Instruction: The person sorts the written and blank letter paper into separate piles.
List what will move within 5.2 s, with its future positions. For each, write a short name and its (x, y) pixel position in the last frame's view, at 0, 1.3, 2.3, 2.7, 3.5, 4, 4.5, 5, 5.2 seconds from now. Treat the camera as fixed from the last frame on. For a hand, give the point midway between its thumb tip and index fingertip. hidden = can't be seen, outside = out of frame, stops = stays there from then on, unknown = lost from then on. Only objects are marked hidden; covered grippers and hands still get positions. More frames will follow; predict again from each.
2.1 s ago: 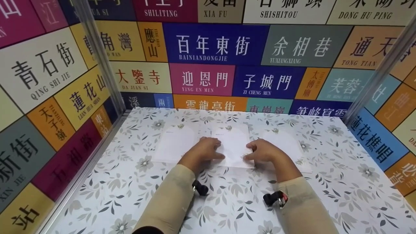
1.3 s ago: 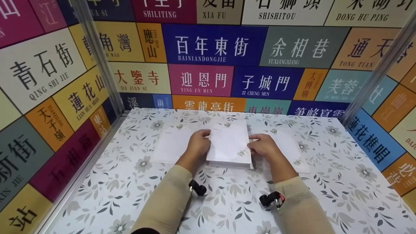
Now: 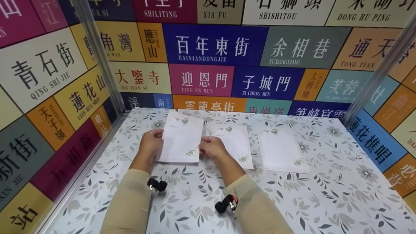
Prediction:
written floral letter sheet: (181, 138) (172, 145) stops
left hand: (166, 133) (180, 127) (218, 130) (228, 144) (227, 151) stops
right hand: (204, 138) (215, 133) (252, 134) (248, 145) (248, 153) stops

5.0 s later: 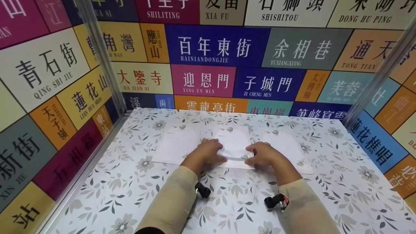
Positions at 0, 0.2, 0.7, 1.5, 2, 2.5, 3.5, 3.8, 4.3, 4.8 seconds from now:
written floral letter sheet: (233, 144) (233, 145) (234, 145) (229, 138) (215, 134) (193, 134) (178, 142) stops
left hand: (228, 151) (230, 150) (223, 140) (213, 133) (199, 130) (177, 131) (164, 137) (165, 134) (182, 129) (202, 129)
right hand: (250, 152) (249, 151) (256, 143) (251, 140) (236, 137) (214, 137) (199, 141) (200, 141) (213, 133) (235, 131)

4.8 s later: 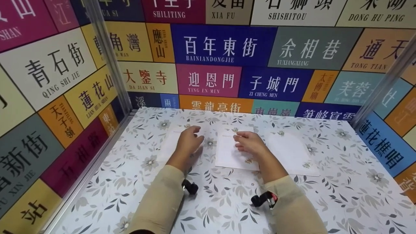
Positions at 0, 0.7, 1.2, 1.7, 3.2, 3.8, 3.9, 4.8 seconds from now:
written floral letter sheet: (235, 148) (235, 148) (235, 148) (235, 148) (237, 146) (238, 146) (238, 146) (230, 138)
left hand: (206, 129) (228, 131) (236, 150) (235, 153) (234, 151) (233, 146) (230, 142) (214, 135)
right hand: (240, 131) (258, 134) (248, 152) (250, 156) (253, 152) (255, 147) (257, 144) (253, 138)

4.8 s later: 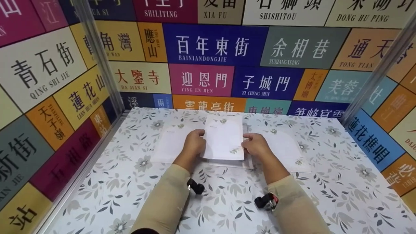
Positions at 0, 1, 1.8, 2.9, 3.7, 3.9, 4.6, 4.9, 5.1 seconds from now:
written floral letter sheet: (224, 137) (182, 137) (177, 145) stops
left hand: (208, 134) (168, 135) (164, 137) (199, 133) (223, 134) (226, 141) (226, 152) stops
right hand: (247, 136) (205, 139) (198, 142) (226, 135) (249, 138) (249, 142) (248, 153) stops

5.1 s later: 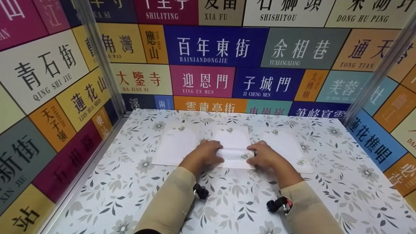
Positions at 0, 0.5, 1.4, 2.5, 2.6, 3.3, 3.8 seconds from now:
blank floral letter sheet: (233, 144) (233, 145) (234, 139) (275, 145) (278, 146) (283, 149) (285, 148)
left hand: (227, 150) (228, 148) (217, 141) (258, 143) (262, 144) (269, 146) (270, 147)
right hand: (251, 151) (251, 148) (258, 140) (296, 144) (299, 145) (309, 147) (307, 148)

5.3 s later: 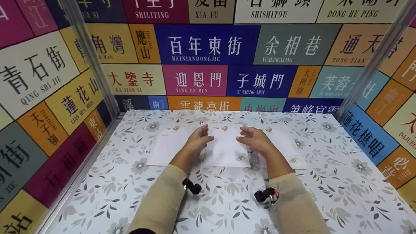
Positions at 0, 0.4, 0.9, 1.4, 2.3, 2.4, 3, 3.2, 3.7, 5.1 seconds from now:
blank floral letter sheet: (226, 146) (226, 146) (226, 146) (226, 144) (226, 144) (226, 143) (225, 144) (225, 144) (230, 142) (273, 147)
left hand: (215, 129) (220, 138) (220, 148) (220, 147) (218, 141) (217, 141) (210, 141) (210, 141) (215, 137) (258, 145)
right hand: (243, 130) (241, 142) (242, 151) (243, 150) (244, 144) (246, 142) (249, 143) (249, 143) (254, 140) (297, 146)

